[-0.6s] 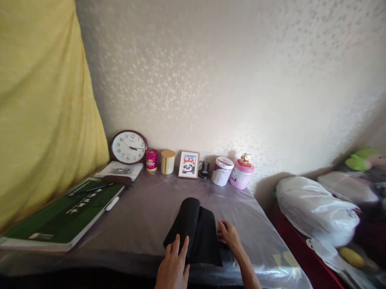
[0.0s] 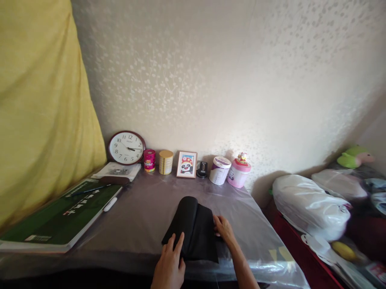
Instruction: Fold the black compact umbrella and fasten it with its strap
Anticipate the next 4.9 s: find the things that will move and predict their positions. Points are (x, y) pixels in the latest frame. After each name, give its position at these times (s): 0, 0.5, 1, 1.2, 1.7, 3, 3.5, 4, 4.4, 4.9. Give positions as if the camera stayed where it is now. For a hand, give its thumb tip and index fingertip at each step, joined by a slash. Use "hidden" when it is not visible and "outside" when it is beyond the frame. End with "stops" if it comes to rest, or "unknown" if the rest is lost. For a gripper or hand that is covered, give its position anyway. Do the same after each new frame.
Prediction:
left hand: (176, 259)/(183, 233) (175, 262)/(183, 234) (175, 266)/(184, 237) (176, 264)/(183, 239) (186, 251)/(188, 232) (183, 256)/(185, 230) (182, 257)/(184, 229) (174, 264)/(182, 229) stops
right hand: (214, 215)/(213, 221) (208, 206)/(208, 214) (187, 200)/(186, 199) (185, 202)/(186, 200) (176, 215)/(174, 219) (203, 196)/(200, 197) (212, 211)/(208, 217) (210, 212)/(209, 218) (209, 207)/(208, 216) (201, 201)/(201, 209)

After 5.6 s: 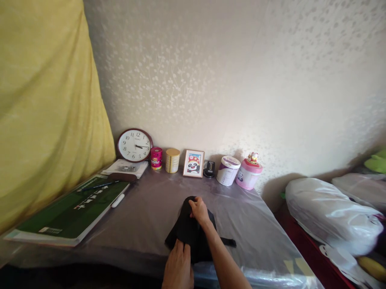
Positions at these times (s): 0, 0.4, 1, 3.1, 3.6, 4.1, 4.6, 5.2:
black compact umbrella: (193, 230) (193, 230) (193, 230) (185, 221) (192, 225) (192, 226) (188, 225) (188, 225)
left hand: (183, 266)/(187, 243) (190, 259)/(194, 237) (180, 261)/(193, 233) (171, 247)/(164, 219) (170, 252)/(172, 221) (173, 255)/(174, 222) (175, 257)/(175, 239) (176, 255)/(183, 230)
right hand: (191, 201)/(192, 199) (185, 212)/(182, 212) (188, 209)/(183, 211) (191, 228)/(188, 228) (214, 211)/(209, 214) (202, 207)/(201, 211) (174, 205)/(175, 201) (173, 210)/(169, 212)

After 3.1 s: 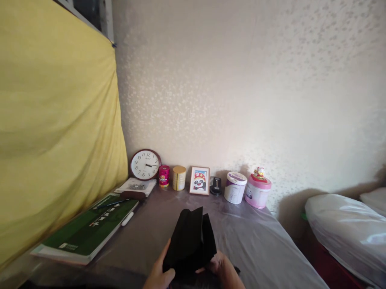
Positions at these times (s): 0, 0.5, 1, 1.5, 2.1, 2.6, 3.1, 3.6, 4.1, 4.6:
black compact umbrella: (190, 241) (197, 246) (197, 247) (194, 247) (193, 247) (192, 246) (191, 248) (195, 249) (193, 249) (191, 248)
left hand: (175, 269)/(169, 238) (174, 278)/(177, 241) (177, 281)/(179, 242) (179, 284)/(180, 263) (181, 281)/(188, 253) (178, 284)/(188, 250) (173, 285)/(186, 249) (176, 285)/(186, 249) (174, 285)/(181, 248) (175, 285)/(181, 258)
right hand: (196, 250)/(193, 249) (219, 231)/(214, 234) (207, 226)/(206, 231) (180, 223)/(180, 220) (178, 229)/(174, 232) (184, 225)/(180, 222) (188, 210)/(186, 211) (216, 231)/(215, 238) (205, 230)/(204, 232) (183, 225)/(184, 221)

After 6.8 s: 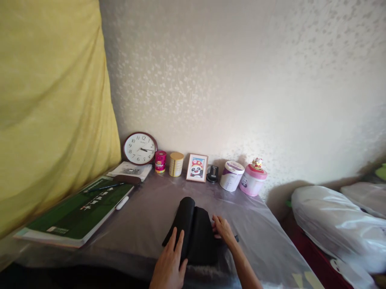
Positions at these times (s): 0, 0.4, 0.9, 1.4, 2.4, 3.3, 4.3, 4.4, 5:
left hand: (179, 259)/(182, 232) (171, 266)/(182, 231) (171, 270)/(182, 233) (172, 269)/(177, 235) (182, 251)/(185, 236) (182, 252)/(182, 233) (171, 270)/(181, 233) (171, 271)/(181, 233) (171, 271)/(178, 242)

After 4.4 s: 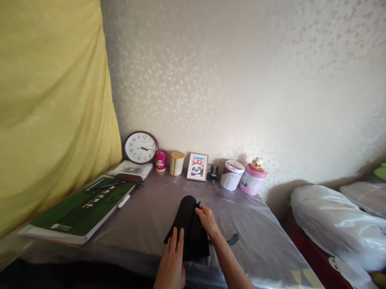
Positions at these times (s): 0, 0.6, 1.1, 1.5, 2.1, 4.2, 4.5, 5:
black compact umbrella: (189, 228) (187, 229) (186, 228) (187, 227) (187, 228) (198, 236) (198, 236) (195, 235)
left hand: (172, 267)/(182, 231) (172, 267)/(179, 240) (184, 253)/(185, 236) (175, 259)/(181, 230) (170, 263)/(181, 227) (179, 260)/(174, 234) (181, 259)/(176, 232) (181, 263)/(176, 234)
right hand: (196, 208)/(194, 209) (183, 209)/(183, 205) (176, 219)/(173, 221) (182, 220)/(176, 220) (189, 196)/(185, 195) unknown

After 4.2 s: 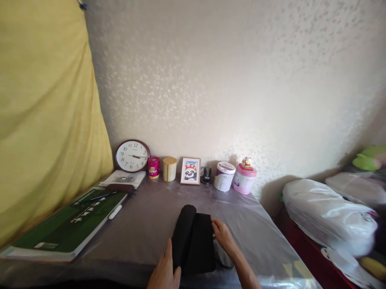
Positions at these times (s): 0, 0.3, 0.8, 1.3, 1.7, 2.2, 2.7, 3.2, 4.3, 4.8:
black compact umbrella: (192, 240) (192, 239) (189, 239) (185, 236) (185, 235) (186, 237) (188, 237) (188, 237) (184, 237) (182, 235)
left hand: (173, 267)/(168, 240) (174, 265)/(169, 238) (174, 270)/(170, 240) (175, 262)/(176, 254) (175, 261)/(180, 240) (171, 263)/(178, 239) (173, 260)/(178, 237) (166, 278)/(174, 238) (166, 274)/(171, 252) (179, 254)/(181, 241)

